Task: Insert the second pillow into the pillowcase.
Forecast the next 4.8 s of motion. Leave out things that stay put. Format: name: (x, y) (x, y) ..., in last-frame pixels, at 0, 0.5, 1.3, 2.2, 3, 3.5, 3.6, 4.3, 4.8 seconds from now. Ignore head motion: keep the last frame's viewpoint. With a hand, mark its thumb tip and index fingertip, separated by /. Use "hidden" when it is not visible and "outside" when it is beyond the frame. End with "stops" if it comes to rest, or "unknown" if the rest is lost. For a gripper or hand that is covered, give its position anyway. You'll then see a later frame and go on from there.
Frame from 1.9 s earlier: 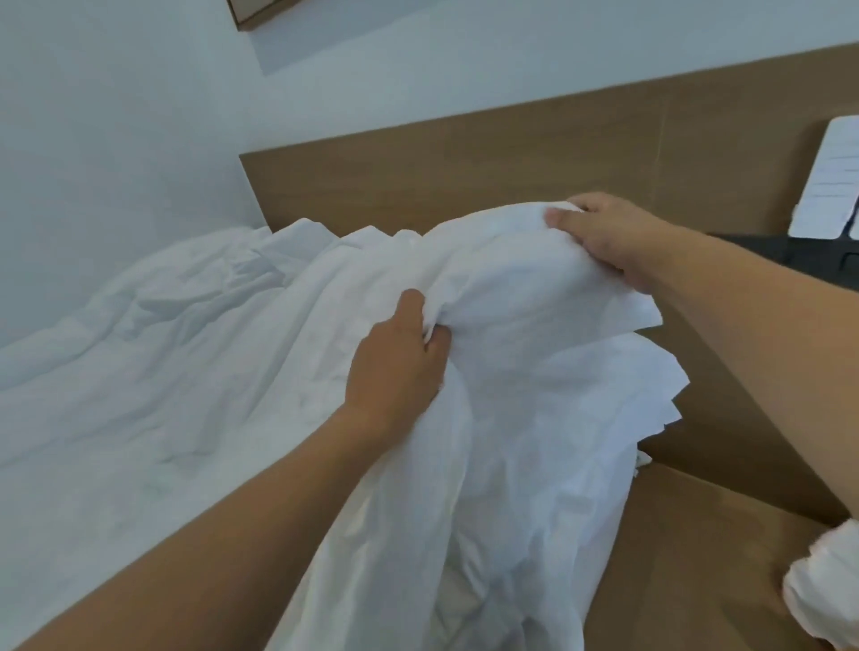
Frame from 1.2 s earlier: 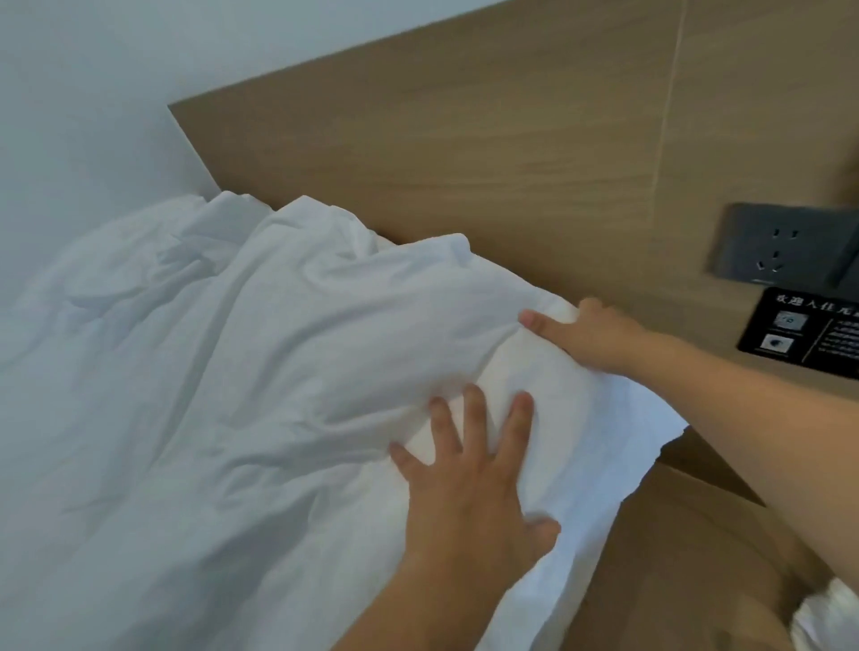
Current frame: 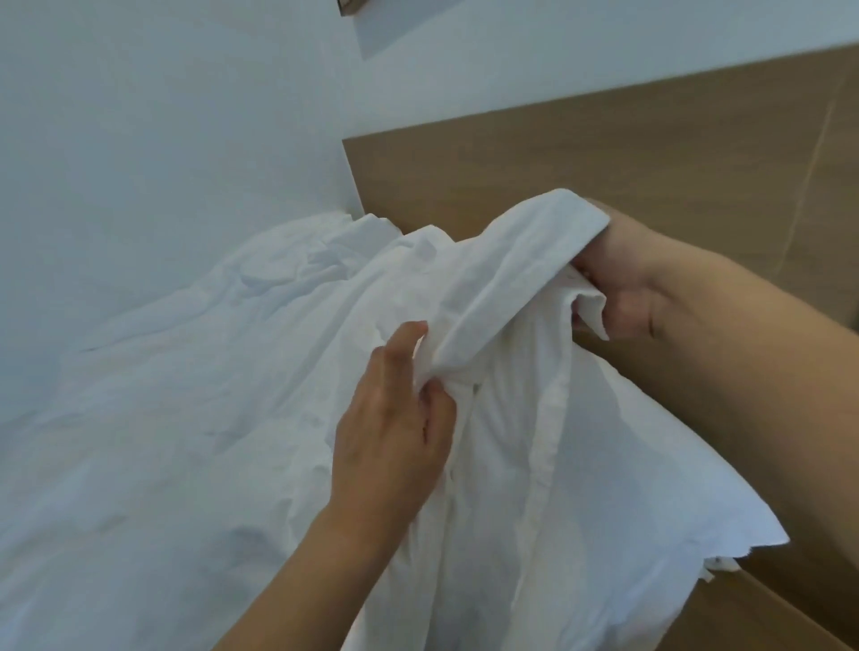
white duvet: (282, 403) (282, 404) (123, 373) (163, 470) (190, 459) (74, 479) (96, 460) (47, 465) (92, 475)
left hand: (442, 377)/(428, 326) (472, 411)/(471, 364) (297, 294)/(295, 272) (390, 569)/(377, 514) (244, 642)/(286, 596) (131, 555)/(162, 548) (107, 541)/(144, 534) (32, 611)/(1, 542) outside/(199, 605)
right hand: (522, 233)/(516, 248) (507, 260)/(502, 254) (522, 80)/(507, 39) (430, 340)/(439, 325) (391, 425)/(396, 422) (320, 405)/(421, 371) (118, 571)/(189, 437) (245, 338)/(260, 340) (256, 339)/(263, 343)

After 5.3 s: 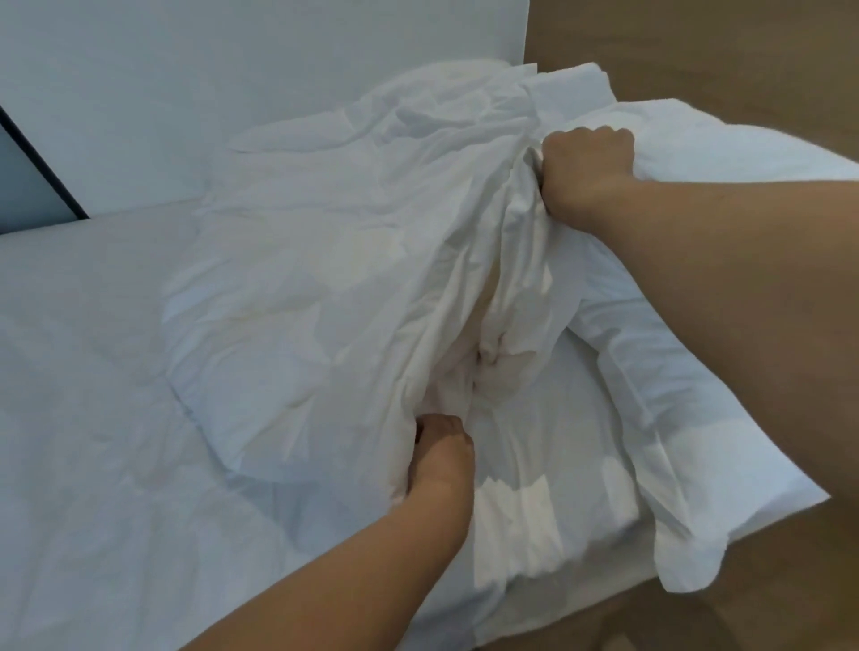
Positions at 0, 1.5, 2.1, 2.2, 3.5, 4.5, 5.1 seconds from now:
white duvet: (383, 262) (406, 256) (416, 272) (419, 276) (322, 388) (287, 380) (273, 367)
left hand: (437, 459)/(443, 434) (480, 428)/(471, 402) (336, 532)/(342, 503) (486, 532)/(455, 466) (101, 522)/(109, 515) (114, 398)/(173, 439) (123, 461)/(147, 448)
right hand: (559, 167)/(563, 158) (553, 249)/(556, 251) (553, 283)/(560, 287) (551, 284)/(556, 291) (337, 617)/(357, 583) (114, 644)/(208, 587) (210, 635)/(250, 536)

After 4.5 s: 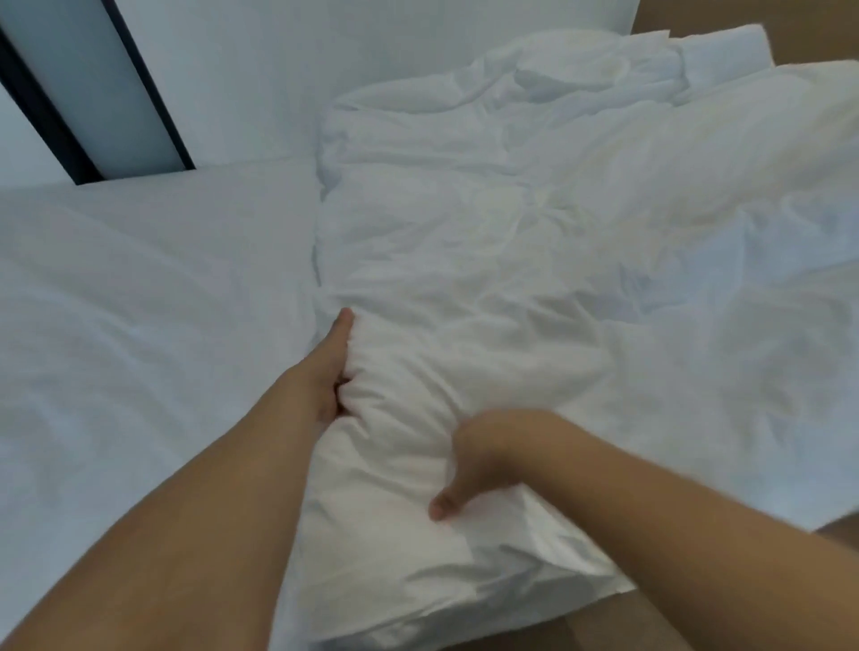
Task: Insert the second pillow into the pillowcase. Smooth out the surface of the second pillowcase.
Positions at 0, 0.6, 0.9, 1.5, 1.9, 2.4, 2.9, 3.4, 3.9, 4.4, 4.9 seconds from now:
white duvet: (550, 289) (512, 283) (512, 295) (540, 300) (512, 259) (486, 211) (446, 164) (421, 152) (433, 137) (478, 133) (479, 130)
left hand: (355, 304)/(386, 354) (383, 359)/(376, 357) (308, 327)/(332, 363) (293, 520)/(275, 526) (376, 266)/(335, 242) (350, 193)/(309, 215) (325, 209)/(308, 216) (335, 79)/(324, 86) (349, 69)/(348, 62) (431, 162)/(429, 142) (427, 193)/(416, 157)
right hand: (429, 513)/(476, 478) (460, 529)/(452, 453) (463, 480)/(446, 382) (477, 469)/(486, 458) (466, 247)/(478, 216) (450, 221)/(462, 202) (398, 184)/(412, 174) (413, 191)/(422, 189) (411, 190)/(420, 193) (459, 103)/(480, 127) (465, 89)/(465, 86)

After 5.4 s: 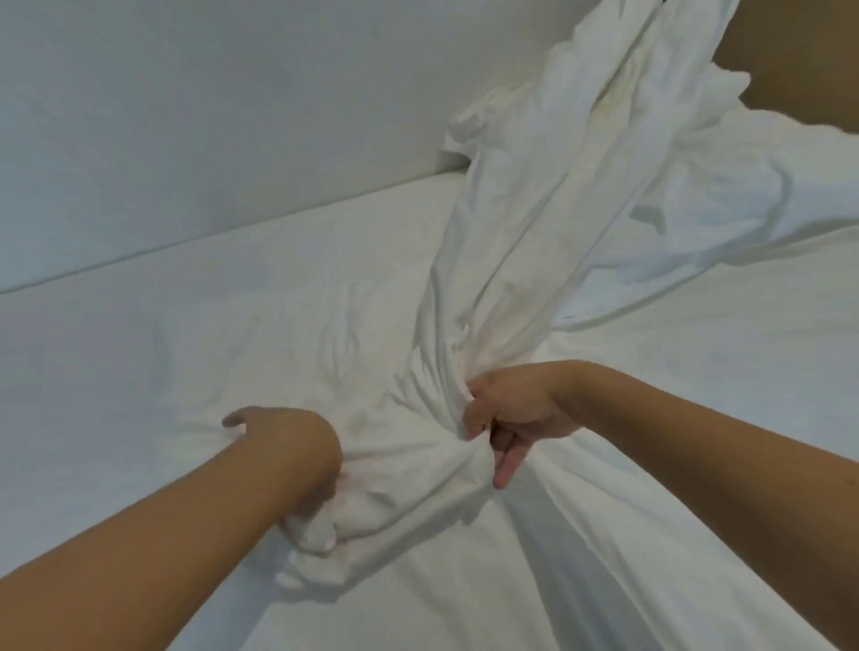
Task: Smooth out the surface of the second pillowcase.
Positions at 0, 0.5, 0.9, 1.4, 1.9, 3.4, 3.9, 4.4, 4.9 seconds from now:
white duvet: (550, 403) (650, 361) (757, 398) outside outside outside outside outside outside
left hand: (301, 494)/(300, 472) (552, 315)/(555, 298) (651, 414)/(568, 381) (724, 372)/(717, 312) (638, 631)/(611, 572) (690, 567)/(765, 493) unknown
right hand: (467, 439)/(454, 447) (702, 228)/(692, 258) (783, 286)/(782, 294) outside outside outside unknown

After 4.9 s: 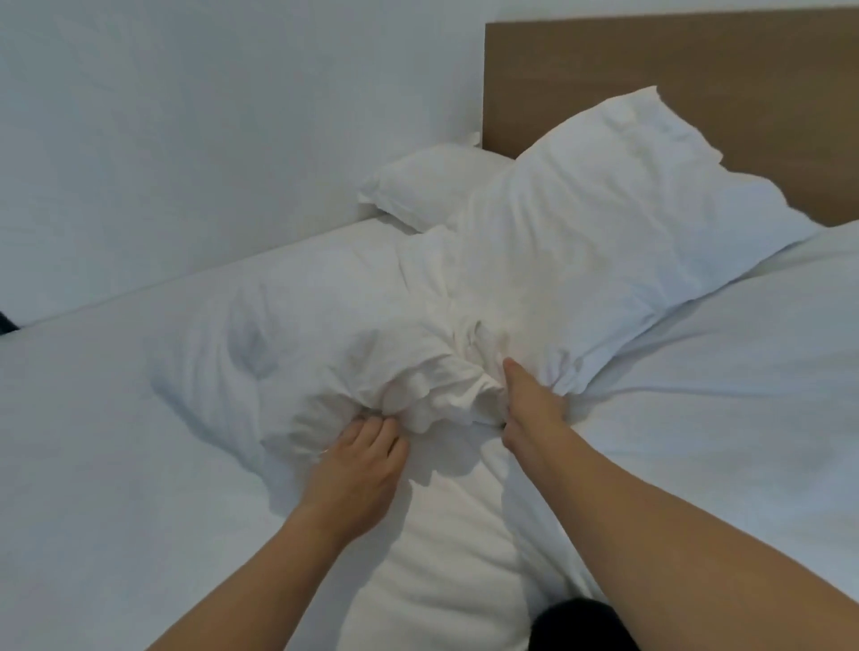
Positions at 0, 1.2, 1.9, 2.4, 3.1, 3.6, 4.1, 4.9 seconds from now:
white duvet: (503, 362) (449, 400) (423, 430) (389, 439) (364, 454) (397, 432) (397, 429) (376, 492)
left hand: (375, 480)/(385, 463) (330, 446)/(321, 438) (210, 511)/(185, 449) (172, 582)/(173, 498) (232, 501)/(235, 457) (314, 485)/(295, 448) (304, 481)/(292, 439) (291, 529)/(271, 465)
right hand: (501, 355)/(538, 389) (518, 375)/(548, 378) (378, 528)/(361, 444) (372, 467)/(378, 451) (356, 409)/(366, 413) (402, 439)/(406, 402) (398, 437)/(402, 400) (378, 556)/(360, 459)

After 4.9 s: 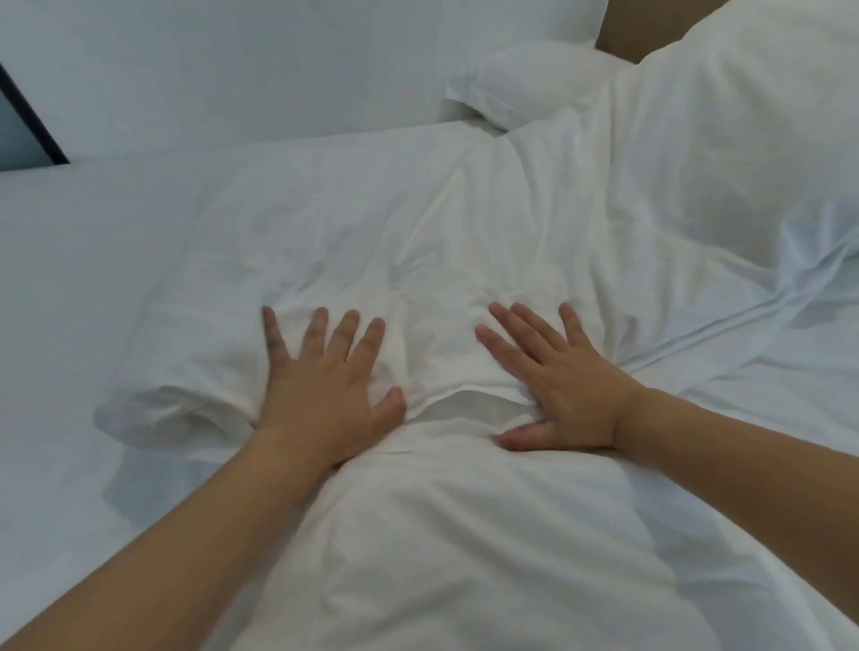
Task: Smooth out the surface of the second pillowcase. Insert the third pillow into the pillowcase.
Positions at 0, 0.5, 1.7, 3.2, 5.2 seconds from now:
white duvet: (503, 362) (552, 368) (654, 370) (839, 212) outside
left hand: (397, 385)/(374, 313) (323, 312)/(310, 293) outside outside outside
right hand: (497, 434)/(486, 322) (587, 304)/(555, 295) outside outside outside

